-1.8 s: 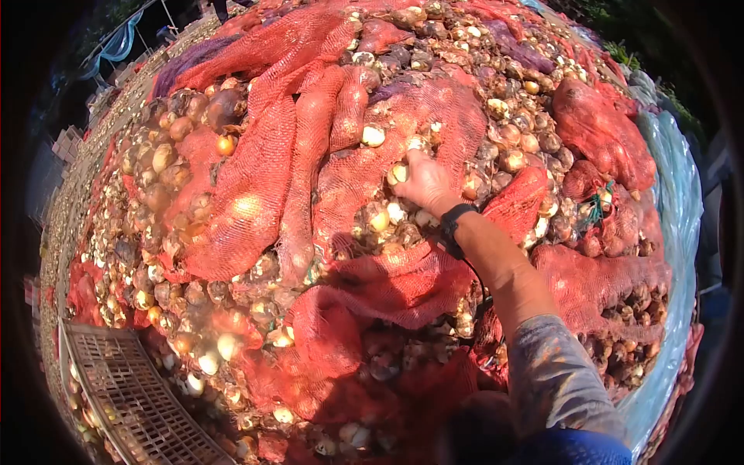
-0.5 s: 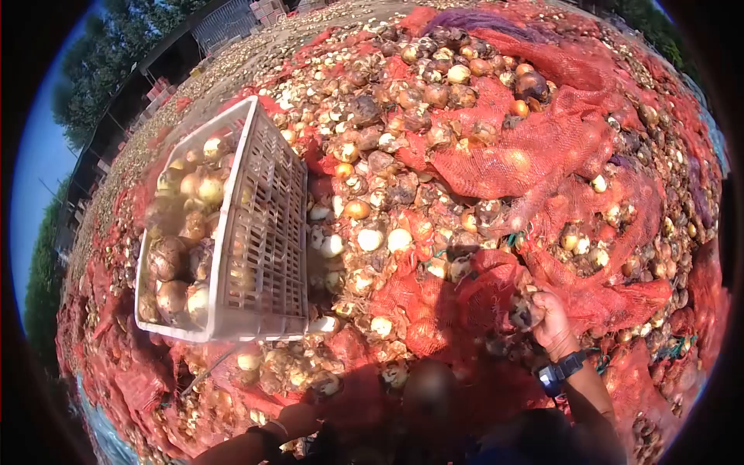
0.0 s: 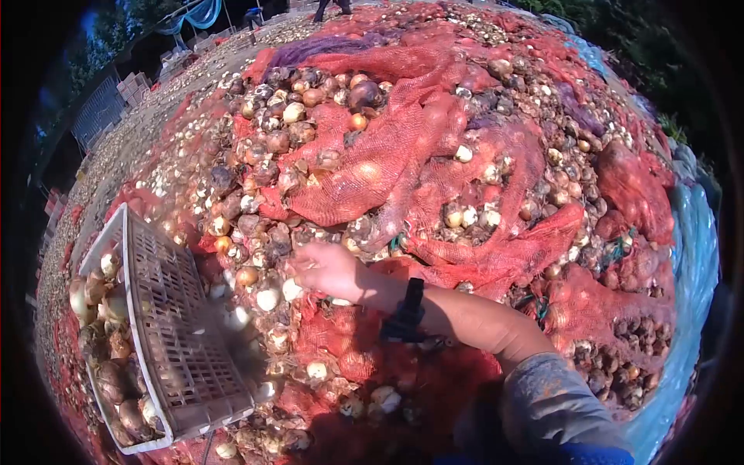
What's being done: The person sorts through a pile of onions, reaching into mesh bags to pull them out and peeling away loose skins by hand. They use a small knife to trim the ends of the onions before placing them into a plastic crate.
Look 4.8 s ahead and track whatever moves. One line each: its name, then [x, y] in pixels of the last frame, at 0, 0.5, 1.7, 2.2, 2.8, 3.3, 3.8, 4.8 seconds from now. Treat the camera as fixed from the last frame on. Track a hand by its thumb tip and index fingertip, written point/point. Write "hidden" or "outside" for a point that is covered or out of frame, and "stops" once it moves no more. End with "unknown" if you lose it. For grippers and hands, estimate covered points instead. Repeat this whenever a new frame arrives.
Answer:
small curved knife: hidden hidden [466, 205] [377, 274] [355, 341] [329, 363] [447, 356] [499, 362]
empty red mesh bag: [448, 267] [442, 277] [449, 293] [449, 293] [440, 287] [452, 310] [458, 310] [458, 310]
torn red mesh bag of brown onions: [604, 320] [604, 320] [604, 320] [604, 320] [604, 320] [604, 320] [588, 326] [596, 343]

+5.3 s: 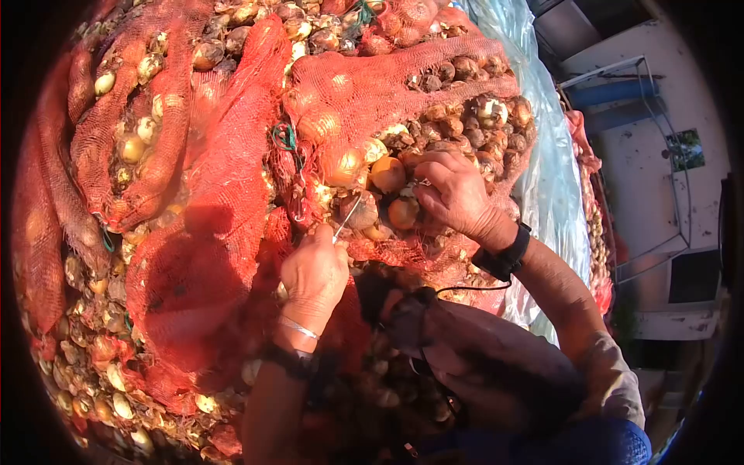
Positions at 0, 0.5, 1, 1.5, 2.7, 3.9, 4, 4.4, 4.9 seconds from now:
small curved knife: [345, 221] [289, 254] [338, 189] [268, 221] [280, 334] [261, 355] [263, 352] [301, 300] [239, 328]
torn red mesh bag of brown onions: [395, 116] [393, 126] [390, 100] stops
golden onion: hidden hidden hidden hidden [363, 224] [363, 224] [363, 224] [360, 224] [273, 223]
yellow onion: hidden hidden hidden hidden hidden hidden [357, 149] [340, 186] [305, 271]
left hand: [339, 245]/[326, 242] [291, 277]/[281, 274] [319, 211]/[313, 206] [269, 244]/[258, 245] [288, 357]/[279, 348] [273, 376]/[262, 366] [272, 371]/[260, 361] [319, 325]/[304, 306] [261, 344]/[258, 339]
right hand: [422, 193]/[422, 172] [434, 277]/[427, 248] [388, 215]/[388, 189] [372, 223]/[364, 194] [360, 136]/[355, 114] [351, 178]/[355, 157] [353, 168]/[352, 144] [362, 257]/[343, 207] [266, 232]/[249, 235]

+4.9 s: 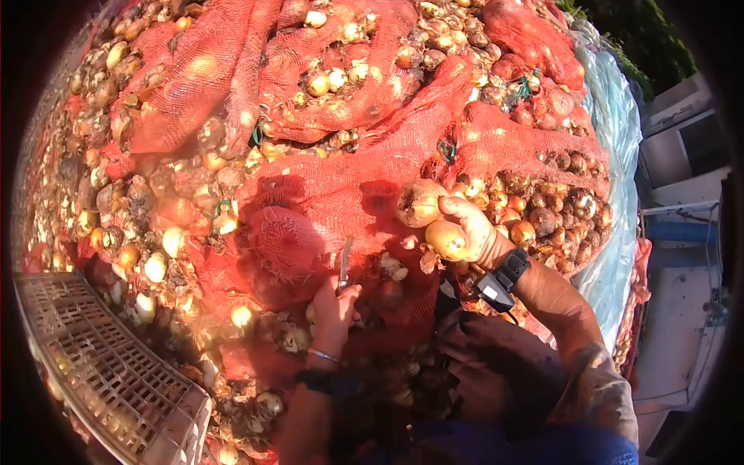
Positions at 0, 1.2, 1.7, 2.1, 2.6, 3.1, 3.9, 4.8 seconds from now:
small curved knife: [344, 265] [297, 294] [249, 301] [246, 298] hidden hidden outside outside
yellow onion: [449, 239] [441, 338] hidden hidden hidden hidden hidden hidden
left hand: [357, 286]/[353, 282] [315, 308]/[312, 308] [268, 308]/[270, 308] [264, 304]/[267, 309] [268, 309]/[266, 309] [267, 319]/[262, 317] outside outside
right hand: [444, 198]/[416, 198] [447, 356]/[423, 329] [394, 387]/[383, 355] [391, 328]/[376, 309] [346, 315]/[333, 303] [357, 393]/[343, 381] [503, 291]/[477, 269] [620, 222]/[607, 224]

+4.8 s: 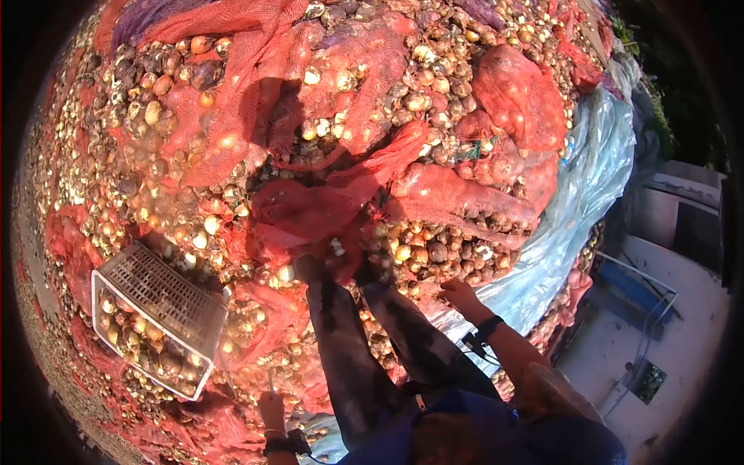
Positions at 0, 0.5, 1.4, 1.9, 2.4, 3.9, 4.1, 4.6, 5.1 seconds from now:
small curved knife: [271, 381] [263, 312] [278, 203] [384, 198] [398, 219] [398, 209] [396, 209] [352, 206] [311, 231]
brown onion with loose skin: hidden hidden hidden [439, 111] [432, 117] [416, 214] [415, 213] [371, 199] [342, 205]
brown and cream onion: hidden hidden hidden [414, 101] [414, 101] [400, 114] [420, 124] [402, 194] [371, 215]
left hand: [281, 395]/[278, 398] [272, 335]/[268, 334] [297, 225]/[299, 228] [401, 211]/[402, 213] [412, 230]/[411, 231] [409, 221]/[409, 213] [408, 220]/[409, 214] [373, 212]/[368, 204] [330, 229]/[329, 222]
right hand: [438, 295]/[440, 289] [421, 287]/[420, 276] [517, 309]/[512, 306] [451, 137]/[450, 125] [434, 122]/[439, 107] [398, 125]/[396, 103] [426, 115]/[421, 107] [385, 187]/[372, 180] [356, 198]/[345, 200]

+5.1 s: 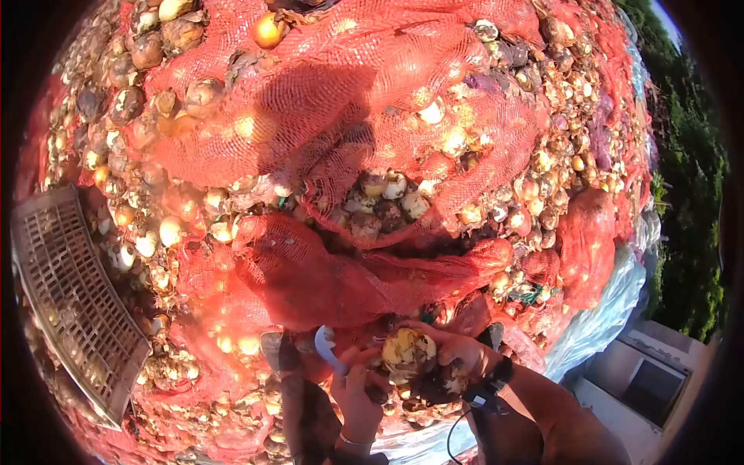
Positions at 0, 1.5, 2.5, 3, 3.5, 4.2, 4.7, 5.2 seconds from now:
small curved knife: [327, 351] [382, 345] [391, 347] [391, 347] [394, 348] [348, 350] [328, 340] [366, 342]
torn red mesh bag of pale onions: [418, 163] [445, 165] [444, 161] [426, 157] stops
greenish onion with dark skin: hidden hidden [483, 166] [456, 148] [456, 147] [252, 273] hidden hidden
left hand: [362, 366]/[359, 347] [403, 357]/[401, 357] [413, 364]/[410, 362] [411, 363]/[409, 359] [416, 365]/[412, 362] [372, 362]/[372, 364] [353, 353]/[354, 349] [391, 355]/[389, 358]
right hand: [442, 359]/[399, 330] [479, 160]/[514, 147] [521, 171]/[522, 145] [451, 141]/[456, 135] [442, 153]/[470, 131] [255, 276]/[231, 247] [184, 288]/[171, 264] [466, 165]/[473, 149]

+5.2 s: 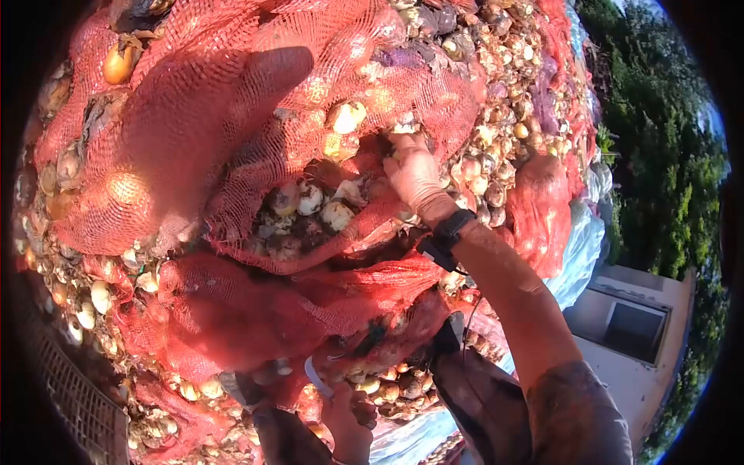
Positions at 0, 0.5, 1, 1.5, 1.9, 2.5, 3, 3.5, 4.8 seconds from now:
small curved knife: [315, 377] [331, 374] [329, 382] [246, 392] [238, 388] [302, 348] [263, 343] [280, 371] [338, 307]
torn red mesh bag of pale onions: [343, 163] [343, 163] [343, 163] [343, 163] [343, 163] [352, 165] [338, 139] stops
flaky yellow onion: [403, 134] [389, 148] [372, 165] hidden hidden hidden hidden hidden hidden
mottled yellow onion: hidden hidden hidden hidden hidden [406, 154] [397, 142] [402, 159] hidden
left hand: [343, 386]/[343, 388] [355, 391]/[359, 383] [358, 394]/[358, 391] [270, 400]/[276, 396] [263, 404]/[269, 395] [333, 364]/[329, 360] [302, 356]/[297, 346] [322, 378]/[313, 366] [362, 333]/[357, 323]
right hand: [389, 160]/[395, 138] [377, 141]/[395, 113] [381, 164]/[381, 139] unknown

